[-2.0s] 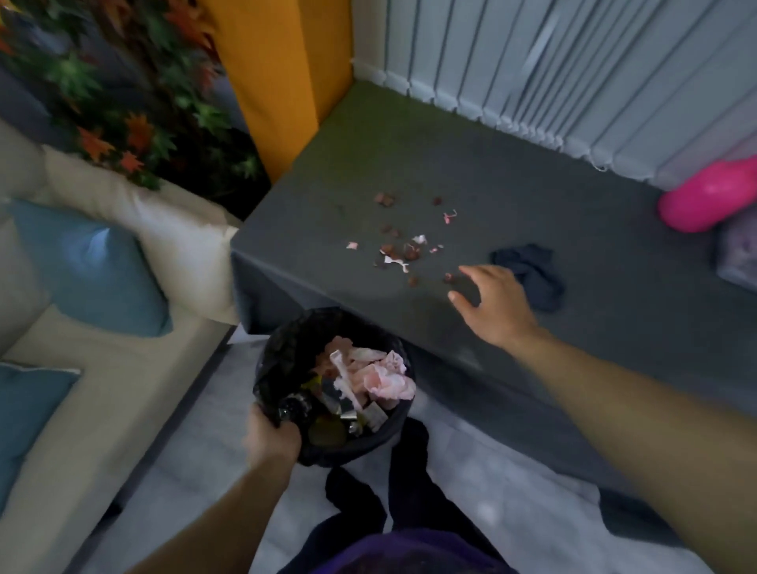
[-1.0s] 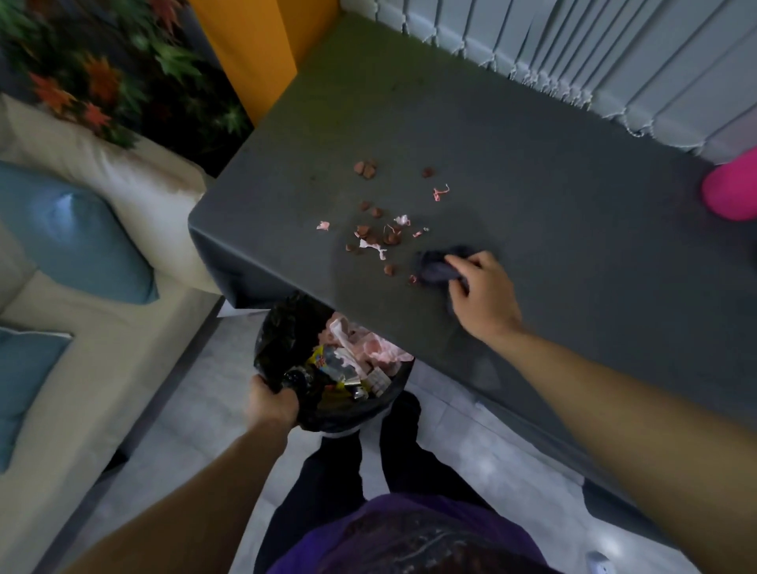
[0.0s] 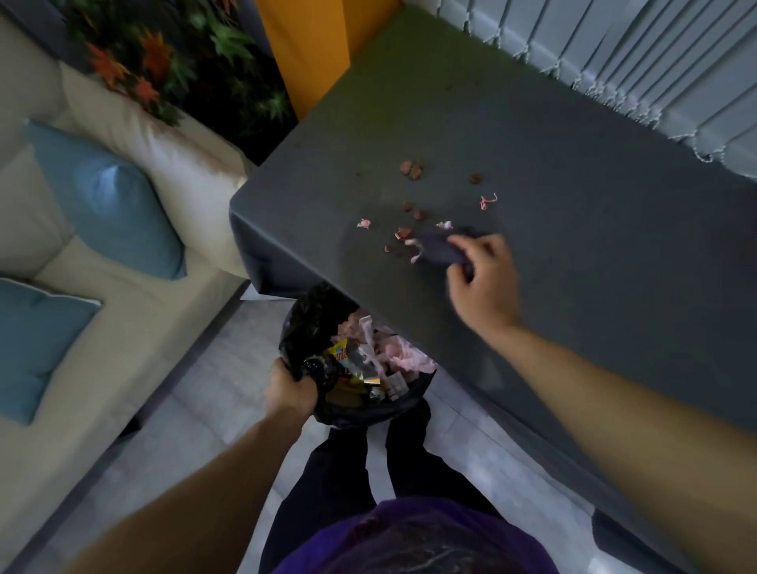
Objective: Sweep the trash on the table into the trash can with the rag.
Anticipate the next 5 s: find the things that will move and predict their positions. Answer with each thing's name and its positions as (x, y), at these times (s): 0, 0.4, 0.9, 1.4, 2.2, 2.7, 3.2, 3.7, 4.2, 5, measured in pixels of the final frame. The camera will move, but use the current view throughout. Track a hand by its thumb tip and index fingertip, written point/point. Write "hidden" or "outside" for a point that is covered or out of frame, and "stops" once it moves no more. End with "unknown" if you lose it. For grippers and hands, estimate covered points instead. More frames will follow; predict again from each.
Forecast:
dark blue rag: (447, 247) (446, 217) (354, 306) (371, 314) (339, 337) (350, 304) (355, 216) (329, 317) (373, 286) (493, 161)
trash can with black liner: (356, 359) (355, 357) (348, 355) (347, 356) (327, 345) (333, 343) (333, 339) (332, 341) (343, 342) (342, 333)
brown and pink trash scraps: (414, 233) (418, 232) (348, 279) (411, 172) stops
left hand: (307, 380)/(300, 364) (303, 378)/(297, 364) (301, 375)/(294, 359) (298, 378)/(289, 360) (284, 368)/(275, 354) (283, 366)/(276, 351) (277, 362)/(273, 347) (281, 362)/(275, 346) (293, 365)/(282, 348) (295, 342)/(287, 329)
right hand: (459, 264)/(455, 239) (452, 241)/(445, 226) (371, 325)/(360, 306) (377, 319)/(388, 320) (361, 336)/(333, 324) (365, 311)/(354, 292) (373, 237)/(358, 210) (348, 322)/(336, 305) (402, 303)/(376, 278) (483, 174)/(490, 160)

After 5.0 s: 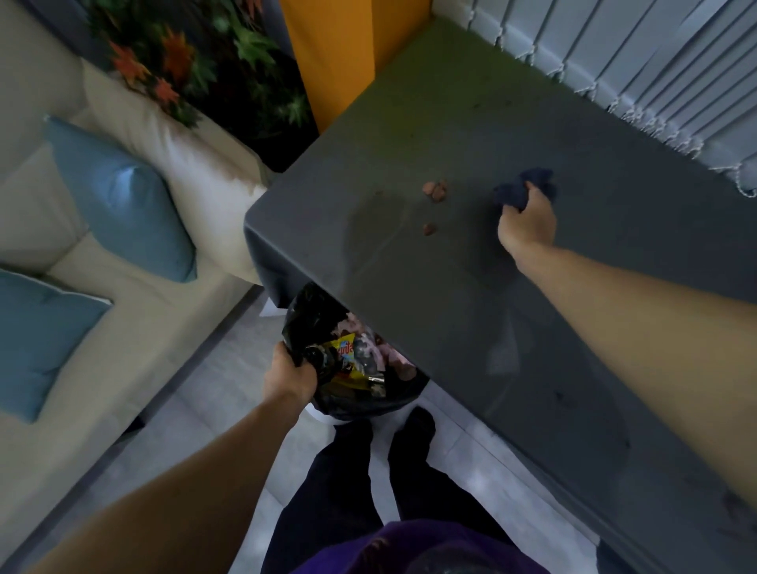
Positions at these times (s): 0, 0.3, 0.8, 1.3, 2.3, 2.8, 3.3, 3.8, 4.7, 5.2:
dark blue rag: (523, 189) (459, 171) (380, 255) (355, 356) (417, 261) (360, 390) (391, 312) (459, 259) (458, 275) (453, 283)
trash can with black liner: (352, 355) (349, 354) (352, 354) (345, 368) (349, 371) (340, 374) (354, 374) (356, 372) (389, 388) (380, 383)
brown and pink trash scraps: (434, 192) (430, 190) (363, 271) hidden hidden hidden hidden hidden hidden hidden
left hand: (304, 363)/(297, 348) (303, 360)/(295, 344) (306, 363)/(296, 344) (298, 389)/(289, 369) (294, 393)/(287, 367) (296, 395)/(288, 369) (303, 397)/(296, 372) (307, 395)/(297, 371) (341, 404)/(333, 377) (331, 394)/(322, 368)
right hand: (510, 201)/(518, 185) (450, 190)/(452, 167) (394, 282)/(377, 262) (382, 366)/(352, 341) (431, 292)/(424, 262) (384, 380)/(363, 363) (411, 332)/(387, 305) (478, 278)/(465, 252) (476, 307)/(470, 275) (466, 299)/(460, 273)

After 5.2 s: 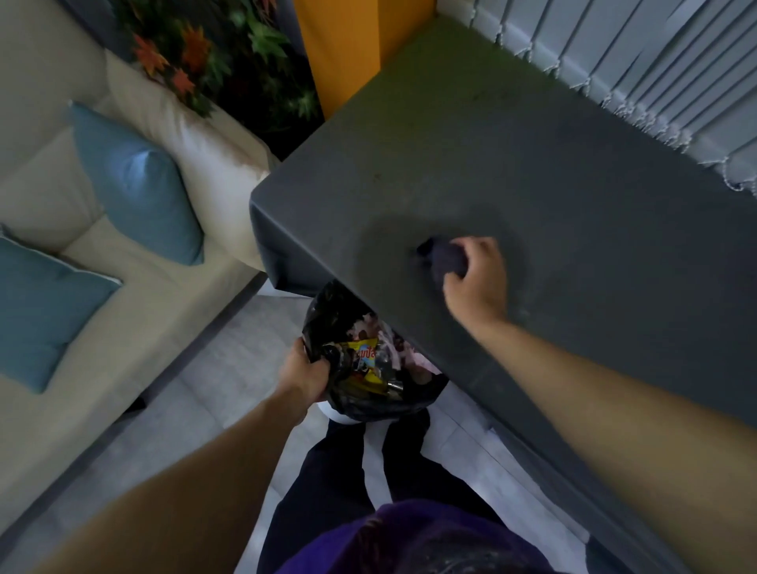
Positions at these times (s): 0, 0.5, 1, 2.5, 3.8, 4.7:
dark blue rag: (444, 259) (379, 316) (458, 268) (410, 323) (461, 224) (466, 231)
trash can with black liner: (373, 357) (350, 337) (387, 368) (352, 342) (344, 355) (214, 368)
left hand: (325, 364)/(318, 341) (307, 354)/(300, 330) (342, 364)/(341, 338) (307, 367)/(299, 340) (289, 387)/(283, 361) (124, 426)/(126, 411)
right hand: (456, 275)/(452, 250) (399, 336)/(383, 317) (463, 296)/(454, 285) (431, 341)/(413, 323) (440, 275)/(449, 237) (274, 337)/(261, 314)

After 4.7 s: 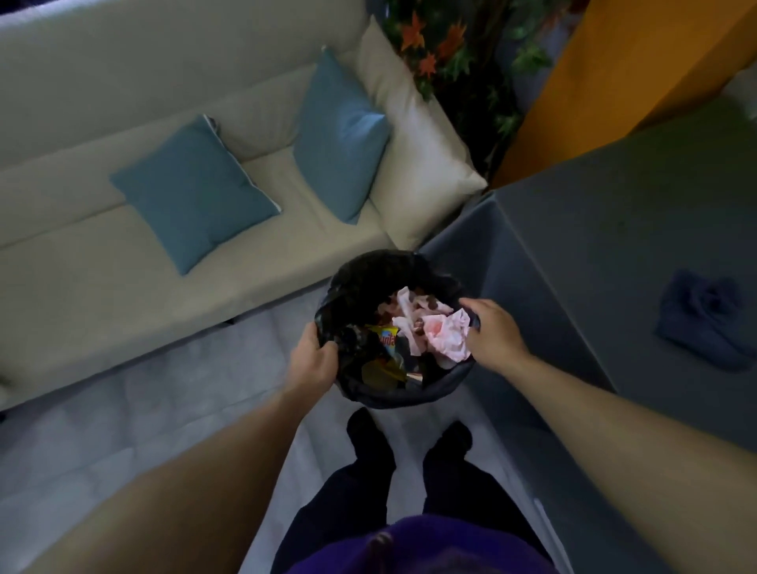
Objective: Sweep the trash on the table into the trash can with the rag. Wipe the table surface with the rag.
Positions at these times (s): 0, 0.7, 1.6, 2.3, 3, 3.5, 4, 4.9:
dark blue rag: (705, 317) (705, 317) (705, 317) (705, 317) (705, 317) (705, 317) (705, 317) (690, 297)
trash can with black liner: (395, 329) (376, 321) (386, 317) (410, 319) stops
left hand: (328, 347)/(330, 334) (323, 336)/(318, 311) (356, 338)/(348, 320) (357, 244)/(354, 232) (508, 149)/(495, 115) outside/(733, 116) outside (658, 199)/(657, 175)
right hand: (476, 329)/(464, 302) (432, 333)/(423, 313) (417, 327)/(416, 318) (401, 245)/(413, 230) (575, 175)/(594, 158) outside outside (704, 304)/(704, 293)

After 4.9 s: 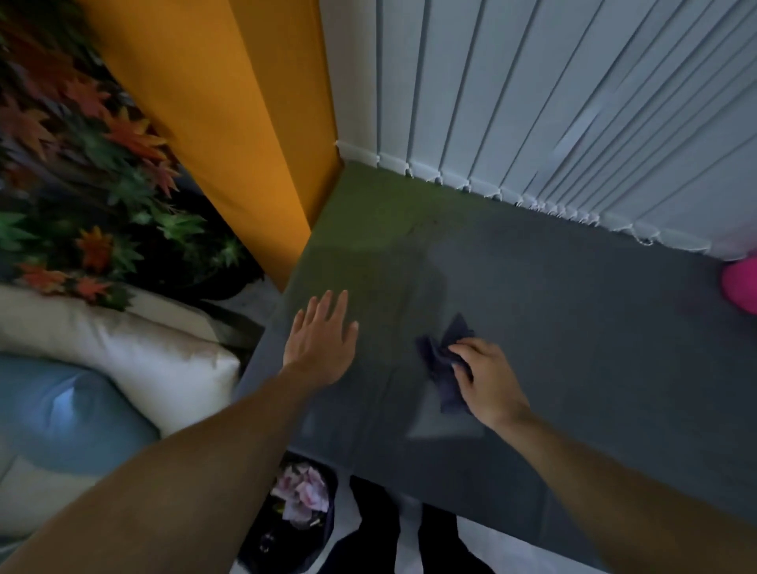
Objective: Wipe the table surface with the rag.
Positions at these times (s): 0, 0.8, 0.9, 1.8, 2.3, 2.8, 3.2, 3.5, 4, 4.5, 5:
dark blue rag: (446, 361) (423, 241) (406, 248) (368, 208) (331, 220) (350, 253) (340, 306) (333, 324) (321, 392) (347, 421) (381, 397)
left hand: (354, 318)/(340, 287) (328, 303)/(311, 277) (327, 304)/(310, 278) (327, 304)/(311, 278) (327, 304)/(312, 278) (321, 306)/(307, 276) (307, 321)/(295, 293) (284, 367)/(272, 338) (273, 372)/(271, 342) (296, 368)/(285, 337) (352, 311)/(345, 283)
right hand: (457, 363)/(451, 348) (426, 253)/(428, 241) (408, 267)/(405, 250) (371, 223)/(365, 212) (347, 233)/(335, 222) (372, 261)/(356, 249) (362, 318)/(345, 307) (345, 348)/(333, 331) (341, 409)/(323, 393) (368, 438)/(351, 425) (401, 409)/(386, 398)

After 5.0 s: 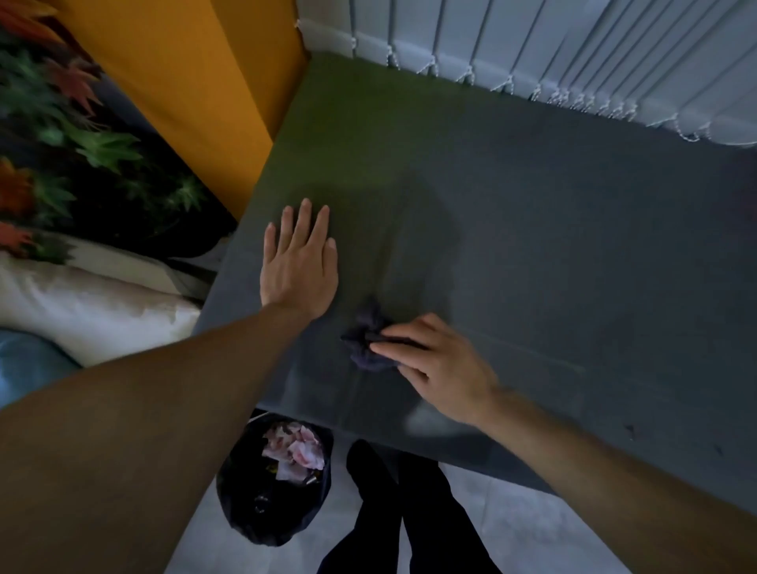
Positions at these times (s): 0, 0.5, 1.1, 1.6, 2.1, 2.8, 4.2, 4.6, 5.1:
dark blue rag: (370, 337) (386, 253) (400, 153) (415, 129) (514, 122) (467, 109) (535, 192) (518, 228) (498, 248)
left hand: (329, 237)/(319, 204) (340, 232)/(322, 195) (340, 229)/(324, 197) (342, 231)/(327, 198) (414, 182)/(399, 145) (421, 182)/(407, 145) (404, 217)/(402, 187) (402, 237)/(402, 201) (402, 236)/(403, 200)
right hand: (396, 352)/(376, 340) (411, 261)/(394, 248) (428, 150)/(411, 132) (442, 130)/(429, 112) (537, 138)/(533, 112) (480, 132)/(470, 109) (547, 223)/(549, 194) (539, 257)/(539, 224) (514, 280)/(518, 246)

